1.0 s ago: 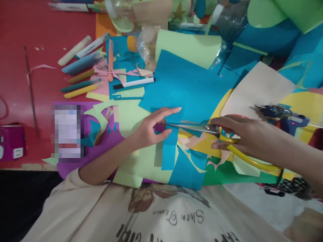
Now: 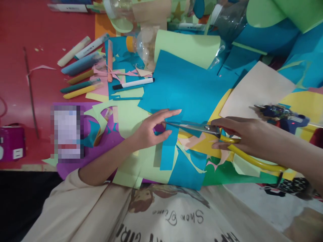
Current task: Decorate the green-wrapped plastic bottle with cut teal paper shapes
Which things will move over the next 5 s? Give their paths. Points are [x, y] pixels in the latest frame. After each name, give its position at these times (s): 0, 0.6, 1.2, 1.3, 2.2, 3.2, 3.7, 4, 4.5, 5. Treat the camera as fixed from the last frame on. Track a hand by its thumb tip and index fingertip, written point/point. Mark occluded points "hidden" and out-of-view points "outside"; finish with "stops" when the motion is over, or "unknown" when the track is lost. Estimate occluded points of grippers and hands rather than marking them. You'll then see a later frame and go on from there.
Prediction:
scissors with red and yellow handles: [215, 130] [215, 131] [209, 108] [209, 109] [212, 108] stops
small teal paper piece: [174, 105] [174, 104] [167, 97] [167, 97] [160, 93] [161, 111] [162, 115] [164, 115] [166, 115] [167, 114]
small teal paper piece: [168, 149] [166, 149] [167, 141] [167, 141] [182, 114] [183, 116] [179, 118] stops
left hand: [171, 132]/[183, 112] [171, 131]/[182, 111] [168, 123]/[173, 101] [169, 124]/[173, 100] [164, 116]/[165, 97] [160, 126]/[164, 118] [163, 131]/[171, 118] [165, 136]/[172, 122] [164, 136]/[172, 124] [164, 136]/[173, 126]
right hand: [214, 145]/[205, 127] [215, 144]/[208, 128] [211, 118]/[211, 105] [212, 118]/[213, 103] [181, 122]/[183, 108] [184, 125]/[179, 119] [180, 128]/[172, 121] [180, 128]/[173, 123] stops

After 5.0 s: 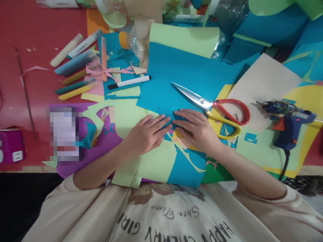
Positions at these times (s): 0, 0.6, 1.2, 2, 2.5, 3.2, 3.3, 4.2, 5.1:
right hand: [177, 127]/[171, 124] [175, 125]/[169, 118] [175, 126]/[169, 118] [175, 125]/[173, 112] [176, 108]/[173, 110] [178, 108]/[173, 110] [178, 108]/[172, 110] [176, 107]/[172, 111] [178, 123]/[169, 113]

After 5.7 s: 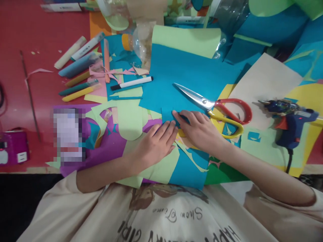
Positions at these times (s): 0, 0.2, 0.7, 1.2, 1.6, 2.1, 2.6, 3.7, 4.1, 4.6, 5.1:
white marker with black ends: [135, 83] [135, 83] [135, 83] [141, 83] [227, 82] [231, 85] [273, 85] [201, 117] [201, 117] [201, 116] [203, 117]
black marker cap: [116, 87] [116, 87] [116, 87] [110, 85] [208, 75] [206, 91] stops
right hand: [182, 126]/[172, 114] [184, 127]/[173, 115] [132, 86]/[131, 89] [126, 84]/[116, 85] [206, 80]/[206, 84] [218, 84]/[218, 75] [237, 84]/[222, 93] [182, 113]/[182, 118] [181, 114]/[181, 118] [182, 112]/[183, 115] [185, 111]/[185, 115]

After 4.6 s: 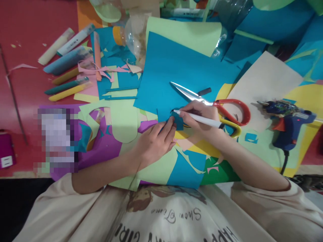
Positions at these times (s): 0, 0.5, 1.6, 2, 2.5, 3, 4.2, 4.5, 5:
white marker with black ends: [198, 118] [201, 119] [210, 120] [221, 121] [187, 120] [183, 121] [191, 117] [193, 118] [196, 119]
left hand: [172, 141]/[174, 125] [173, 140]/[175, 125] [173, 140]/[175, 125] [174, 141]/[175, 125] [176, 148]/[174, 127] stops
right hand: [179, 113]/[181, 116] [182, 112]/[183, 116] [191, 112]/[194, 119] [196, 108]/[197, 117] [173, 119]/[171, 119] [170, 121]/[167, 121] [178, 115]/[176, 118] [180, 115]/[180, 118] [183, 115]/[184, 121]

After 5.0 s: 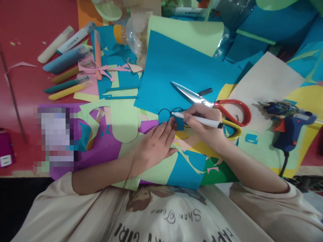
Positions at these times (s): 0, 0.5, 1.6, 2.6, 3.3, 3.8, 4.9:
white marker with black ends: [197, 120] [226, 97] [206, 120] [198, 123] [200, 123] [142, 94] [143, 96]
black marker cap: [206, 92] [206, 92] [178, 125] [166, 123] [166, 122] [119, 95] [119, 96]
left hand: [177, 146]/[174, 125] [176, 146]/[175, 125] [169, 128]/[168, 119] [170, 128]/[166, 120] [168, 125]/[165, 119] [124, 93]/[116, 76] [180, 124]/[183, 134]
right hand: [184, 115]/[185, 122] [207, 105]/[201, 97] [179, 130]/[196, 113] [186, 124]/[187, 125] [187, 130]/[182, 124] [180, 119]/[177, 110] [220, 116]/[212, 101]

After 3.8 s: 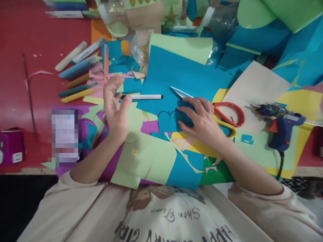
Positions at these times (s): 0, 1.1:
left hand: [129, 95]/[123, 81] [178, 123]/[181, 133]
right hand: [178, 120]/[176, 112] [216, 117]/[207, 103]

